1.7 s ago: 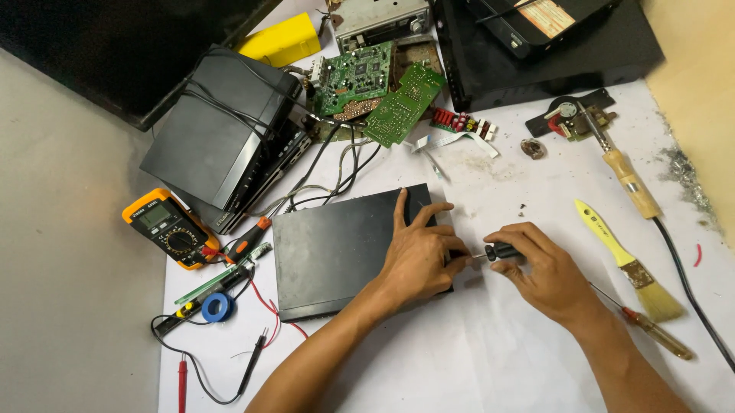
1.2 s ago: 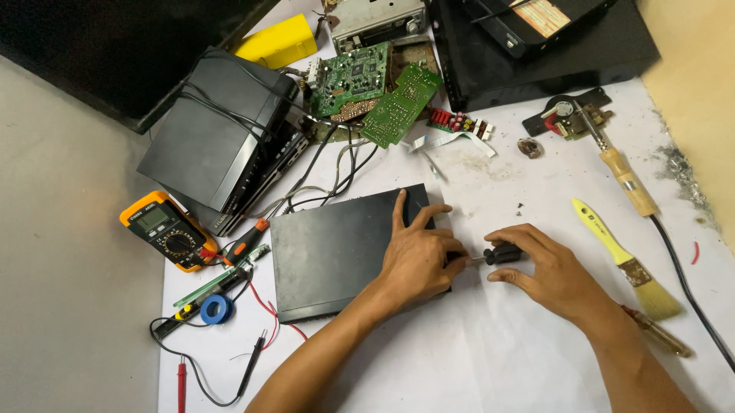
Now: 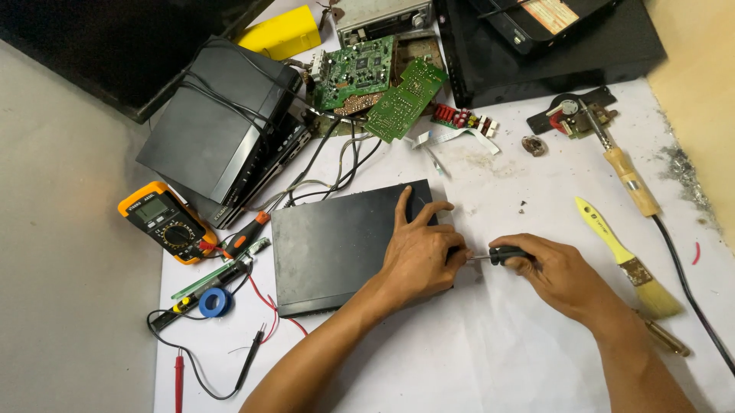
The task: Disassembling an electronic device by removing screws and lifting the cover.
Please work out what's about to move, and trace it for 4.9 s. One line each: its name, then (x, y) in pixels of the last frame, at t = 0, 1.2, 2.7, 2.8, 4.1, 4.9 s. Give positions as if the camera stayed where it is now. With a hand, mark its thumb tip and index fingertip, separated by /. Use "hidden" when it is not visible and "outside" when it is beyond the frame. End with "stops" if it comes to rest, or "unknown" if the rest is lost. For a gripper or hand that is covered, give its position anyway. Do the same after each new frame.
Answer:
dark gray DVD player: (356, 249) (357, 249) (364, 247) (363, 246) (352, 265) (351, 265)
black-handled screwdriver: (500, 255) (500, 254) (542, 220) (514, 224) (478, 223) (473, 226)
left hand: (466, 253)/(457, 256) (467, 260)/(457, 257) (442, 171)/(444, 170) (432, 172)/(424, 177) (435, 203)/(427, 209) (435, 203)/(426, 210)
right hand: (503, 264)/(493, 245) (508, 264)/(491, 247) (553, 226)/(539, 210) (528, 225)/(512, 215) (475, 215)/(474, 216) (477, 208)/(472, 236)

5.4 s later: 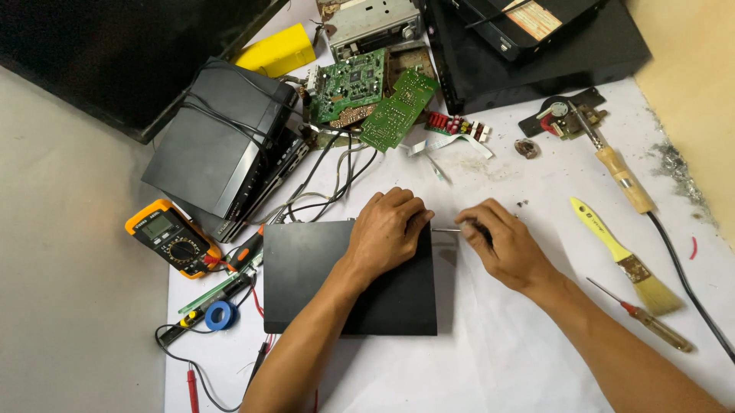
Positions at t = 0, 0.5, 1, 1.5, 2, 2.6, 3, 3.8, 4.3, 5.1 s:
black-handled screwdriver: (466, 231) (468, 232) (471, 231) (473, 224) (470, 228) (473, 230) (514, 211) (533, 209) (575, 190) (461, 295)
left hand: (429, 213)/(422, 220) (429, 214)/(424, 219) (429, 214)/(425, 218) (429, 214)/(425, 218) (439, 242)/(435, 227) (430, 242)/(432, 231) (431, 240)/(434, 229) (430, 238)/(435, 226) (511, 210)/(520, 208) (351, 284)/(334, 237)
right hand: (456, 232)/(462, 225) (464, 223)/(466, 233) (459, 236)/(460, 220) (461, 230)/(461, 210) (462, 229)/(462, 221) (463, 232)/(466, 223) (503, 216)/(504, 203) (525, 209)/(527, 200) (562, 187)/(566, 180) (438, 325)/(461, 308)

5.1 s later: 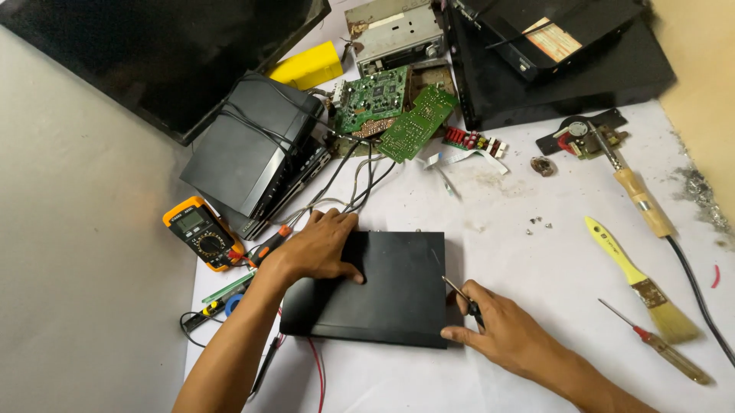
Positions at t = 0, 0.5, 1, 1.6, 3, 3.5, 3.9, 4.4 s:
dark gray DVD player: (365, 287) (368, 292) (359, 205) (373, 219) stops
black-handled screwdriver: (469, 303) (499, 282) (514, 264) (489, 261) stops
left hand: (363, 284)/(349, 239) (361, 297)/(350, 254) (316, 211)/(335, 208) (354, 228)/(362, 237) (359, 229)/(349, 227) stops
right hand: (443, 330)/(467, 316) (469, 300)/(491, 291) (513, 264)/(486, 250) (481, 260)/(467, 238) (488, 257)/(468, 242) stops

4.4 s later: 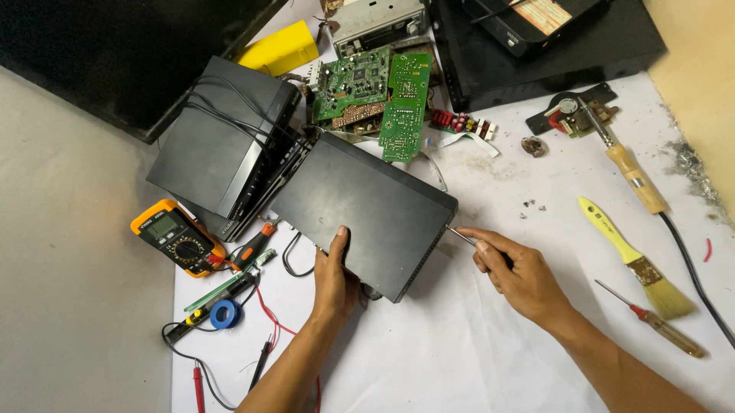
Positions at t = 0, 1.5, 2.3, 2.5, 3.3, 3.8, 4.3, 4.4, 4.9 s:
right hand: (484, 246)/(463, 234) (470, 239)/(475, 238) (467, 238)/(469, 242) (470, 238)/(471, 245) (470, 233)/(472, 235) (468, 232)/(468, 245) (462, 238)/(466, 232) stops

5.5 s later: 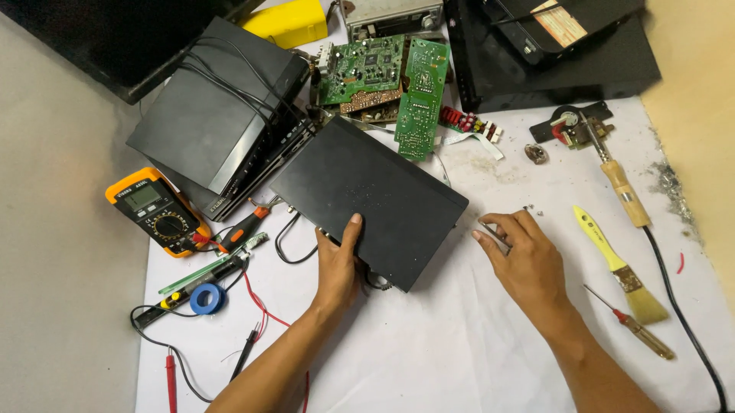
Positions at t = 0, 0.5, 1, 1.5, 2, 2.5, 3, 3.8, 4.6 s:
dark gray DVD player: (369, 203) (364, 200) (358, 193) (351, 208) (352, 206) (345, 199) (352, 188) (354, 189) (360, 190)
black-handled screwdriver: (495, 239) (511, 229) (508, 238) (453, 149) (443, 116) (456, 97) (474, 264) (462, 276) (459, 281)
long green circuit board: (421, 99) (421, 99) (421, 99) (428, 102) (415, 74) (422, 56) (435, 60) stops
left hand: (362, 209)/(345, 207) (351, 209)/(336, 205) (341, 215)/(344, 210) (336, 230)/(332, 216) (326, 234)/(317, 217) (327, 225)/(332, 210) (350, 222)/(364, 214) (354, 222)/(365, 214) (357, 224)/(359, 214)
right hand: (477, 235)/(483, 225) (500, 227)/(504, 218) (500, 235)/(493, 237) (431, 139)/(432, 147) (411, 104)/(424, 111) (433, 98)/(451, 78) (463, 267)/(448, 238) (451, 276)/(433, 252) (454, 276)/(428, 261)

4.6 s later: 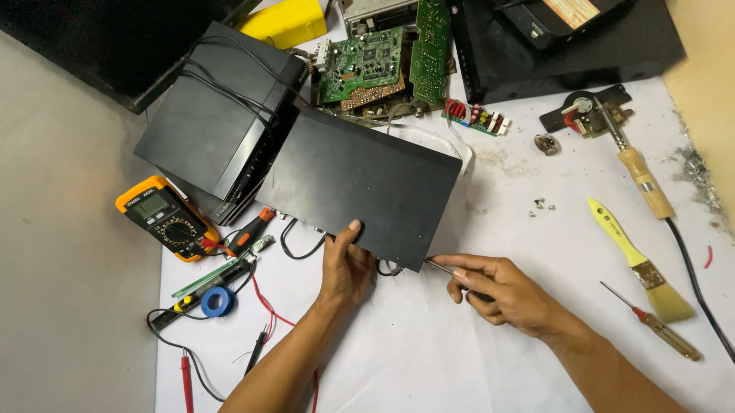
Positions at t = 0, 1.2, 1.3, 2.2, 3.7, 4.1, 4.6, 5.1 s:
black-handled screwdriver: (464, 280) (462, 266) (463, 267) (467, 259) (463, 265) stops
right hand: (458, 275)/(432, 260) (451, 274)/(448, 259) (448, 273)/(448, 259) (459, 265)/(462, 254) (468, 260)/(456, 256) (455, 272)/(454, 252) (459, 269)/(456, 250) (463, 264)/(453, 261)

